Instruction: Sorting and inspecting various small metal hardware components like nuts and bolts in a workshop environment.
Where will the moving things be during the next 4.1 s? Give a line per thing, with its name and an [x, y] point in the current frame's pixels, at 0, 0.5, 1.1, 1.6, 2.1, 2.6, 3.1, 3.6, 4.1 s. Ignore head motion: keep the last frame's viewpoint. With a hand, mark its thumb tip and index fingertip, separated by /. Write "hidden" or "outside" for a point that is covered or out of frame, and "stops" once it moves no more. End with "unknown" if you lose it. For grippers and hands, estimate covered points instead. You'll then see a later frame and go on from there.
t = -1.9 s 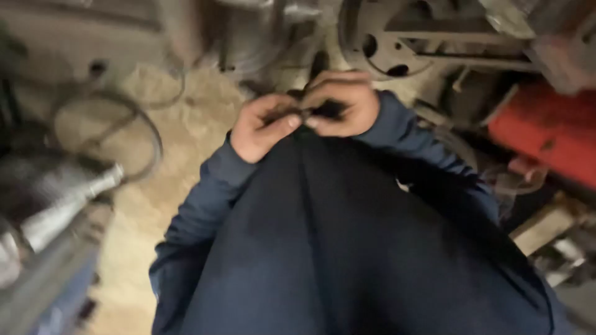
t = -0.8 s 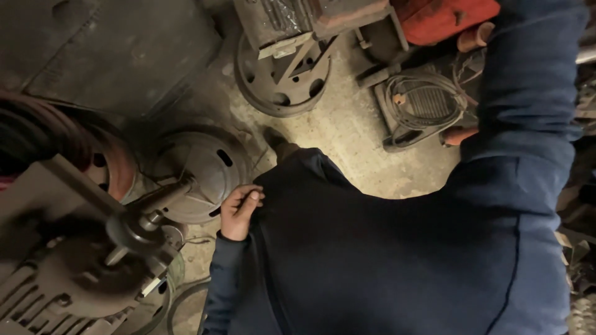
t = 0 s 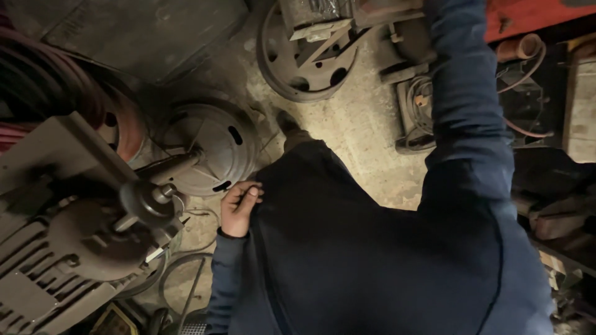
left hand: [254, 190]/[257, 186] [253, 193]/[255, 186] [200, 212]/[195, 209] [193, 212]/[188, 211] [191, 212]/[184, 210] [188, 213]/[183, 212] stops

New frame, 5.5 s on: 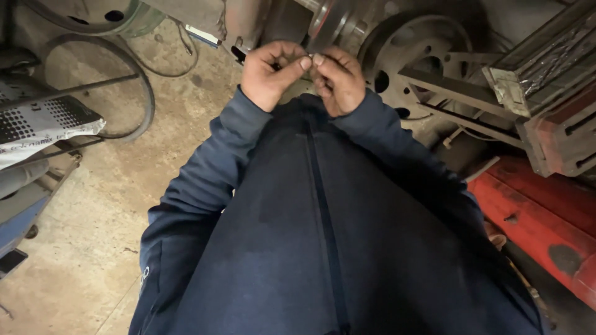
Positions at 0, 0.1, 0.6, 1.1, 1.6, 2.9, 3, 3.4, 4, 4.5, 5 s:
left hand: [306, 62]/[306, 57] [306, 64]/[307, 57] [308, 60]/[308, 55] [303, 64]/[303, 60] [306, 58]/[307, 53] [308, 54]/[308, 51] [308, 53]/[309, 50] [301, 66]/[297, 58] [308, 61]/[301, 46] [308, 53]/[301, 41] [303, 63]/[300, 48]

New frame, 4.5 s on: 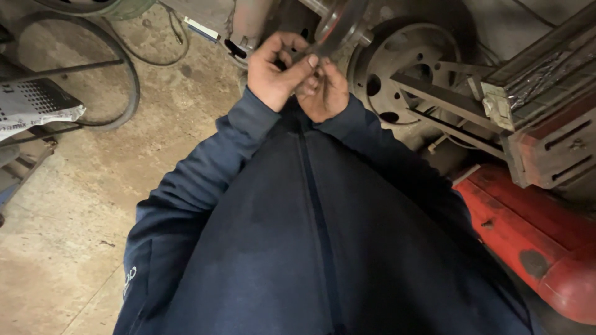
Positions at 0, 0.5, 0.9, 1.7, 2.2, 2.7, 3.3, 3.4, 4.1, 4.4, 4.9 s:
small metal nut: [319, 58] [312, 60] [306, 67] [319, 59] [319, 58] [311, 75] [312, 62] stops
left hand: [312, 58]/[305, 45] [307, 67]/[304, 52] [301, 72]/[302, 59] [311, 60]/[308, 47] [311, 58]/[309, 46] [304, 82]/[302, 63] [306, 69]/[304, 62] [309, 68]/[305, 61] stops
right hand: [328, 60]/[322, 69] [324, 63]/[312, 69] [313, 69]/[306, 70] [328, 61]/[316, 63] [328, 59]/[315, 59] [322, 75]/[309, 72] [323, 65]/[314, 67] [324, 62]/[315, 66] stops

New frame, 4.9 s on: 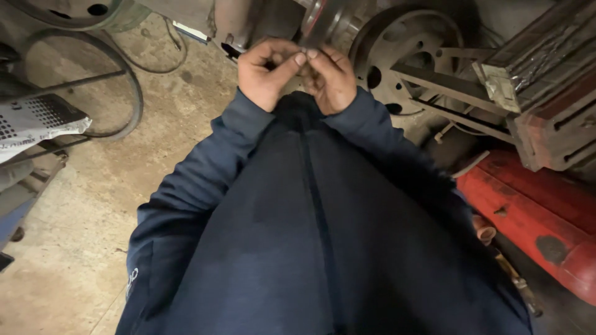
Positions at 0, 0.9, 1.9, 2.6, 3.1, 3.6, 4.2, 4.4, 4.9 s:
small metal nut: [305, 52] [344, 48] hidden hidden hidden hidden hidden hidden hidden
small metal nut: hidden hidden hidden hidden hidden hidden [303, 85] [287, 83] [291, 70]
left hand: [300, 58]/[298, 50] [336, 54]/[337, 48] [352, 131]/[355, 124] [348, 124]/[350, 119] [342, 117]/[339, 120] [327, 114]/[325, 112] [298, 91]/[298, 84] [283, 89]/[280, 81] [284, 81]/[284, 73]
right hand: [315, 51]/[306, 55] [351, 53]/[343, 54] [579, 216]/[580, 217] [593, 227]/outside [550, 173]/[558, 170] [563, 147]/[577, 150] [307, 89]/[309, 78] [292, 90]/[290, 77] [300, 72]/[291, 68]

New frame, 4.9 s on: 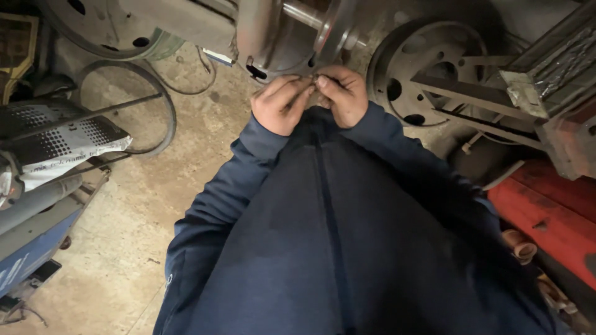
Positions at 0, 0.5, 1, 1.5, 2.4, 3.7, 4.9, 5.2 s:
left hand: [308, 88]/[308, 80] [308, 79]/[305, 73] [310, 75]/[308, 68] [309, 71]/[308, 64] [307, 77]/[305, 68] [309, 72]/[303, 69] [309, 75]/[305, 71] [310, 74]/[308, 74]

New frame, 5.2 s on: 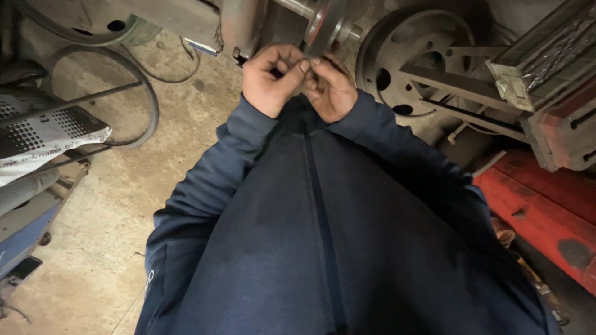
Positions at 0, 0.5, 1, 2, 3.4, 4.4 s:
left hand: [304, 64]/[302, 65] [300, 69]/[298, 61] [302, 67]/[300, 57] [304, 62]/[301, 59] [297, 67]/[286, 70] [305, 59]/[301, 45]

